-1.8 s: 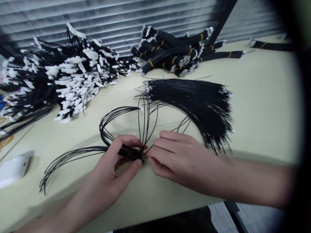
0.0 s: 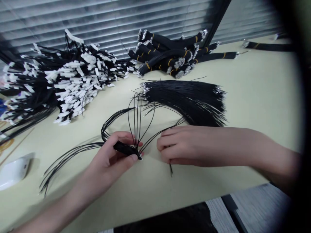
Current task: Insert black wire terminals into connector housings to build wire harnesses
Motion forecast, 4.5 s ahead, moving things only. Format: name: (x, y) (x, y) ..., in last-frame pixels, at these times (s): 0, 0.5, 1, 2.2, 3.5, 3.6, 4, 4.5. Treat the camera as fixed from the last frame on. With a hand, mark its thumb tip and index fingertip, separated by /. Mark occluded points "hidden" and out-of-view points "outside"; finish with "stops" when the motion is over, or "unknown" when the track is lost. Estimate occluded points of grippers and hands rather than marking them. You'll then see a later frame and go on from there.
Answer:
thin black wire with metal terminals: (170, 149) (171, 143) (171, 136) (173, 136) (171, 135) (171, 135) (172, 134) (174, 131)
right hand: (172, 158)/(175, 165) (163, 159)/(162, 166) (159, 148)/(151, 153) (164, 154)/(155, 155) (151, 160)/(144, 157) (151, 159)/(145, 157) (150, 156)/(144, 157) (153, 154)/(148, 156)

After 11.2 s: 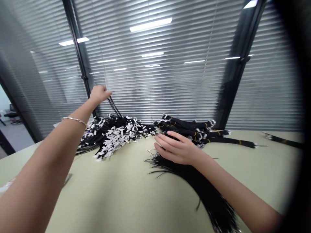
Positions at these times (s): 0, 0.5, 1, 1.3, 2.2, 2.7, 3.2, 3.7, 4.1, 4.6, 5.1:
black wire harness with white connectors: hidden (103, 75) (156, 196) (164, 209) (165, 232) outside outside outside outside outside outside
right hand: (162, 150)/(156, 146) (162, 143)/(155, 139) (147, 182)/(146, 168) (156, 199)/(160, 197) (164, 219)/(164, 229) (171, 209)/(169, 212) (174, 187)/(174, 189) (173, 189)/(173, 194) (172, 191)/(170, 199) (180, 188)/(175, 186) (210, 191)/(215, 195)

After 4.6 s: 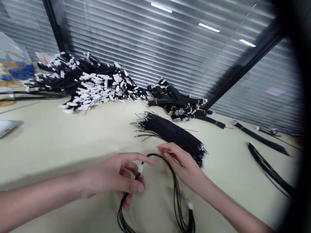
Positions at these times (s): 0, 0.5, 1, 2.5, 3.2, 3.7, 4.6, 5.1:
black wire harness with white connectors: (153, 196) (155, 195) (156, 195) (140, 196) stops
thin black wire with metal terminals: hidden hidden (186, 141) (195, 185) (197, 161) (196, 183) (178, 180) (177, 182)
thin black wire with metal terminals: hidden hidden (187, 143) (195, 186) (175, 168) (184, 178) (190, 205) (188, 206)
left hand: (146, 189)/(152, 165) (147, 186)/(151, 163) (147, 184)/(151, 162) (150, 212)/(158, 179) (150, 213)/(158, 188) (150, 217)/(159, 183) (152, 215)/(160, 184) (152, 214)/(159, 186)
right hand: (166, 151)/(160, 149) (187, 154)/(190, 157) (186, 140)/(187, 144) (169, 185)/(166, 181) (155, 183)/(150, 176) (159, 187)/(156, 187) (157, 183)/(153, 183) (156, 187)/(151, 187)

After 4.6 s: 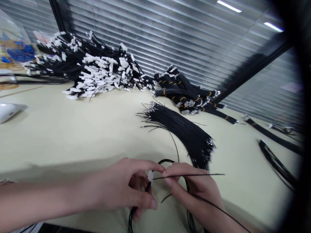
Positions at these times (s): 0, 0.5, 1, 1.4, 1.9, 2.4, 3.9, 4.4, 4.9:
thin black wire with metal terminals: (192, 175) (190, 176) (201, 187) (195, 187) (192, 184) (193, 194) (206, 173) (182, 199) (181, 198)
thin black wire with metal terminals: (207, 201) (204, 202) (199, 205) (198, 209) (188, 210) (187, 211) (231, 206) (203, 208) (189, 203)
left hand: (162, 207)/(168, 176) (162, 206)/(168, 178) (163, 211)/(167, 184) (162, 211)/(168, 184) (160, 210)/(167, 183) (159, 206)/(166, 178) (160, 210)/(166, 177) (160, 206)/(167, 172) (161, 208)/(170, 170)
right hand: (167, 176)/(164, 176) (166, 179)/(161, 179) (164, 180)/(155, 193) (162, 185)/(152, 186) (161, 185)/(154, 185) (163, 182)/(156, 194) (206, 216)/(172, 205) (177, 195)/(162, 191) (169, 190)/(163, 186)

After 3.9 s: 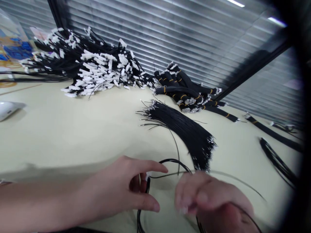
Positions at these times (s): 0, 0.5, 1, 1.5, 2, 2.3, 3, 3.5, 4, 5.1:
black wire harness with white connectors: (147, 188) (147, 188) (147, 188) (148, 189) (148, 190) (148, 191) (149, 192) (149, 192) (148, 193) (147, 195)
thin black wire with metal terminals: (207, 172) (182, 197) (182, 196) (182, 196) (182, 197) (182, 198) (184, 200) (184, 202) (180, 203) hidden
thin black wire with metal terminals: (233, 205) (204, 206) (190, 201) (190, 201) (190, 202) (190, 202) (190, 207) (189, 207) (185, 209) (179, 210)
left hand: (161, 208)/(166, 175) (161, 204)/(167, 170) (161, 206)/(170, 168) (161, 206)/(168, 170) (161, 209)/(168, 172) (161, 210)/(169, 173) (158, 211)/(168, 173) (158, 212)/(169, 174) (157, 212)/(169, 175) (156, 214)/(169, 178)
right hand: (207, 215)/(172, 204) (177, 193)/(163, 189) (169, 188)/(163, 185) (174, 189)/(165, 188) (171, 188)/(166, 191) (170, 189)/(166, 193) (168, 191)/(167, 196) (167, 191)/(167, 197) (166, 193)/(159, 197) (163, 193)/(153, 194)

